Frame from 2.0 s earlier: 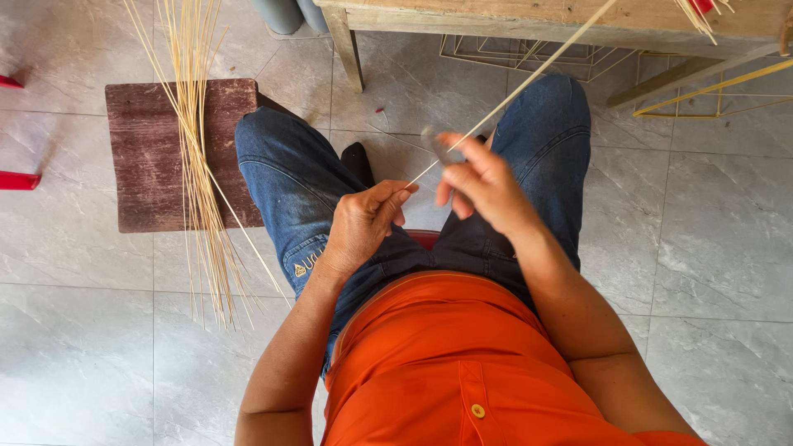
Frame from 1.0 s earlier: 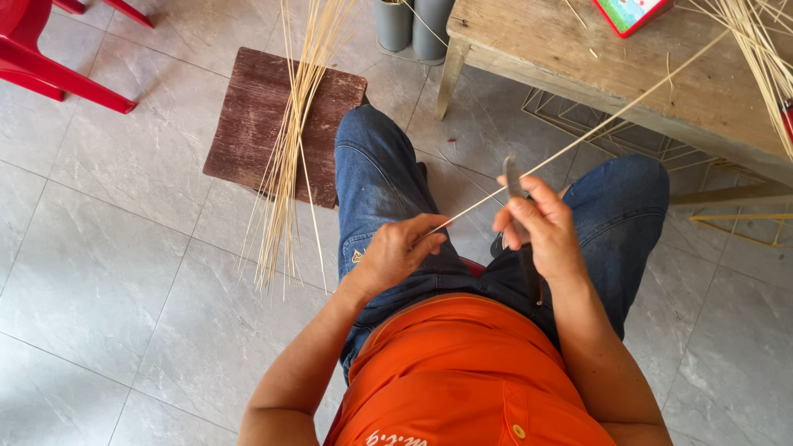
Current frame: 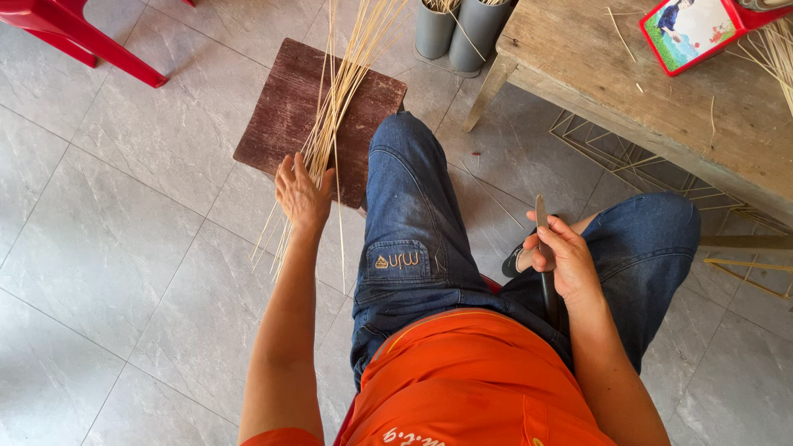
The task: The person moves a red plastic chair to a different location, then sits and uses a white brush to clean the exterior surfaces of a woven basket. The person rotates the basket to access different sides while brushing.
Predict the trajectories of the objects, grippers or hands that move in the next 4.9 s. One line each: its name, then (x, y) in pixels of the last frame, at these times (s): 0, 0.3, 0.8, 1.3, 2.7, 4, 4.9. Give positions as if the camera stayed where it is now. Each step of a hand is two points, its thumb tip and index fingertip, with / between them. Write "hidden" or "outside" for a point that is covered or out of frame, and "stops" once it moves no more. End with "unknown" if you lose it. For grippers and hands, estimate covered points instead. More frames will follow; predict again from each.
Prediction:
black-handled knife: (545, 258) (546, 258) (545, 256) (546, 255) (530, 250) (543, 249) (622, 74)
bundle of bamboo strips: (327, 124) (331, 118) (316, 116) (334, 120) (303, 123) (343, 76) (346, 70)
left hand: (332, 169)/(293, 153) (352, 148)/(309, 128) (308, 128)/(298, 134) (341, 148)/(315, 146) (317, 147)/(271, 140) (351, 109)/(327, 84) (490, 135)/(493, 97)
right hand: (540, 226)/(529, 216) (543, 228)/(531, 217) (541, 229)/(531, 219) (540, 227)/(530, 219) (521, 224)/(512, 218) (538, 227)/(528, 217) (610, 74)/(614, 53)

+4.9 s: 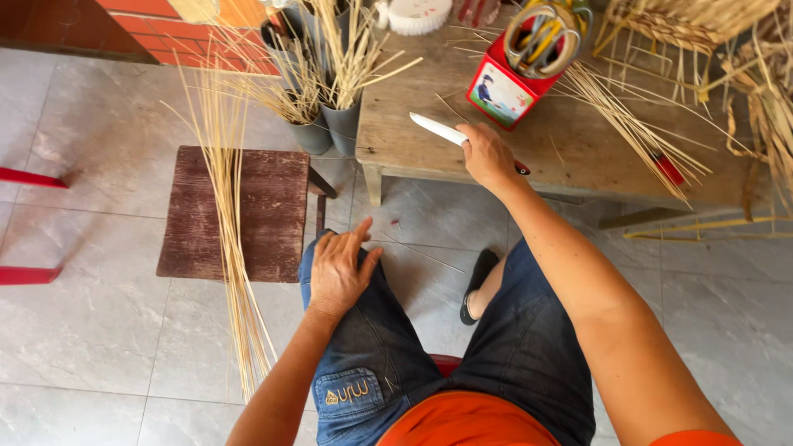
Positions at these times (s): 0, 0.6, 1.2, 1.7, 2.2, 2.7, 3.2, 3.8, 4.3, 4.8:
black-handled knife: (471, 144) (459, 127) (459, 127) (459, 127) (459, 127) (459, 127) (459, 127) (459, 127) (459, 127) hidden
white scrub brush: (419, 12) (407, 7) (412, 11) (468, 145) (441, 222) (420, 231) (427, 236) (436, 179) (337, 200) (365, 157)
dark red plastic chair: (444, 365) (444, 365) (444, 365) (444, 365) (444, 365) (444, 365) (444, 365) outside outside outside
left hand: (376, 248)/(363, 218) (367, 229)/(364, 225) (365, 225)/(362, 224) (385, 238)/(384, 230) (385, 237)/(378, 234) (398, 244)/(391, 241) (423, 282)/(413, 274) outside outside outside
right hand: (463, 142)/(458, 125) (418, 39)/outside (406, 38)/outside (452, 176)/(485, 126) (442, 237)/(432, 219) (424, 230)/(414, 242) (432, 214)/(425, 239) (417, 148)/(426, 180) (309, 165)/(350, 199) (287, 131)/(342, 166)

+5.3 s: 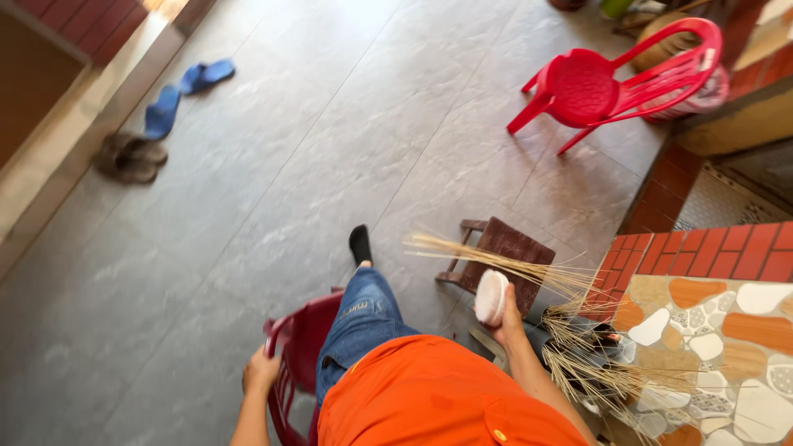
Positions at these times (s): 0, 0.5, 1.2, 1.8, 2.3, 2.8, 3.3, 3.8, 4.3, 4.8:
white scrub brush: (491, 297) (464, 171) (503, 42) outside outside outside outside outside outside outside
dark red plastic chair: (316, 347) (264, 251) (281, 64) outside outside outside outside outside outside outside
left hand: (282, 349)/(276, 338) (224, 194)/(220, 182) (240, 44)/(227, 21) outside outside outside outside outside outside outside
right hand: (514, 278)/(491, 278) (484, 144)/(463, 158) (520, 11)/(501, 39) outside outside outside outside outside outside outside

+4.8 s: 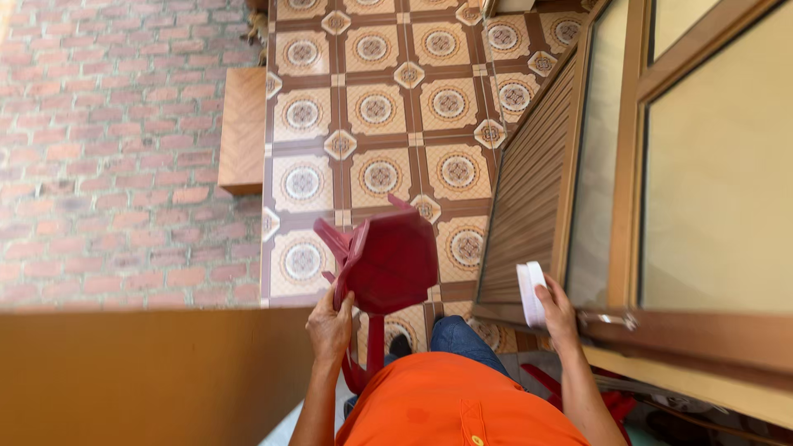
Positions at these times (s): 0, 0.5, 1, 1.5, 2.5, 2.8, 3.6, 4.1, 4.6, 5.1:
white scrub brush: (533, 294) (495, 189) (449, 77) (472, 45) outside outside outside outside outside outside
dark red plastic chair: (389, 263) (389, 128) (359, 33) outside outside outside outside outside outside outside
left hand: (351, 292)/(339, 277) (347, 146)/(339, 140) (327, 36)/(320, 37) outside outside outside outside outside outside outside
right hand: (538, 286)/(540, 274) (507, 170)/(491, 178) (457, 58)/(450, 74) (472, 6)/(462, 30) outside outside outside outside outside outside

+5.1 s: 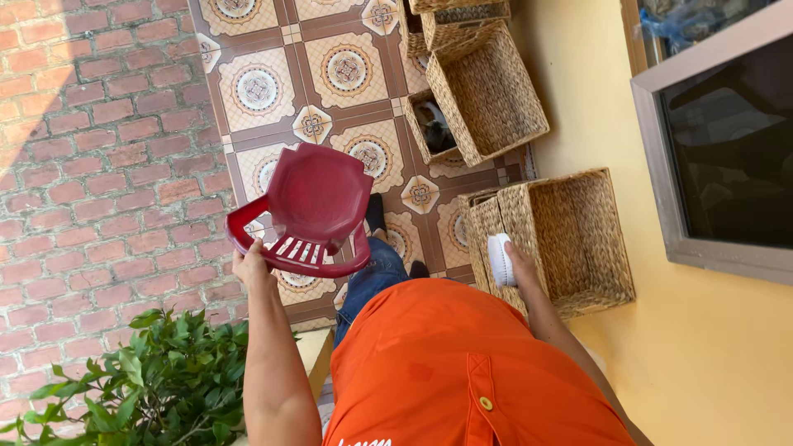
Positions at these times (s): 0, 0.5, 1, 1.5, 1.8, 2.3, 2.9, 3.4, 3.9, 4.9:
white scrub brush: (501, 260) (492, 219) (502, 201) (504, 189) (497, 190) (468, 126) (385, 96) (360, 127) (349, 145) (381, 130)
dark red plastic chair: (317, 198) (306, 152) (308, 140) (316, 162) (318, 154) (299, 149) (355, 154) stops
left hand: (258, 238)/(251, 237) (238, 181)/(233, 178) (261, 198)/(241, 196) (261, 237)/(241, 238) (240, 237)/(227, 231) (278, 192)/(265, 191) (299, 32)/(302, 30) (341, 56)/(339, 49) (344, 37)/(343, 36) (381, 82)/(384, 82)
right hand: (506, 238)/(502, 241) (494, 194)/(493, 208) (502, 177)/(501, 194) (503, 164)/(505, 178) (492, 165)/(496, 186) (470, 98)/(469, 121) (391, 73)/(398, 96) (351, 113)/(364, 128) (343, 128)/(351, 145) (385, 124)/(391, 120)

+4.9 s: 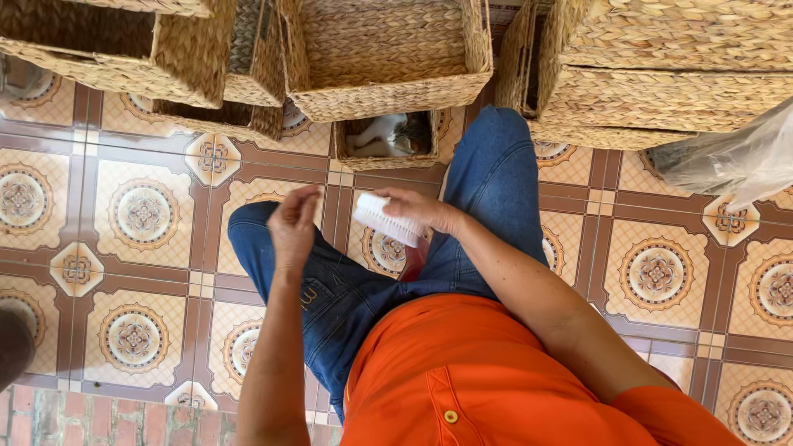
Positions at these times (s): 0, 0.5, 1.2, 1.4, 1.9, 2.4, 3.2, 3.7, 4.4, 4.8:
white scrub brush: (388, 219) hidden hidden hidden hidden (362, 153) hidden hidden (364, 155) (376, 137)
left hand: (313, 195)/(315, 188) (404, 155)/(388, 149) (408, 157)/(389, 165) (409, 162)/(390, 155) (421, 122)/(391, 114) (420, 134)/(400, 121) (412, 130)/(382, 136) (410, 129)/(379, 131) (414, 126)/(385, 130) outside
right hand: (385, 211)/(373, 196) (384, 199)/(385, 164) (385, 208)/(384, 181) (381, 210)/(385, 185) (377, 159)/(385, 117) (381, 168)/(383, 144) (377, 181)/(381, 145) (380, 169)/(383, 130) (379, 172)/(381, 134) (373, 161)/(378, 113)

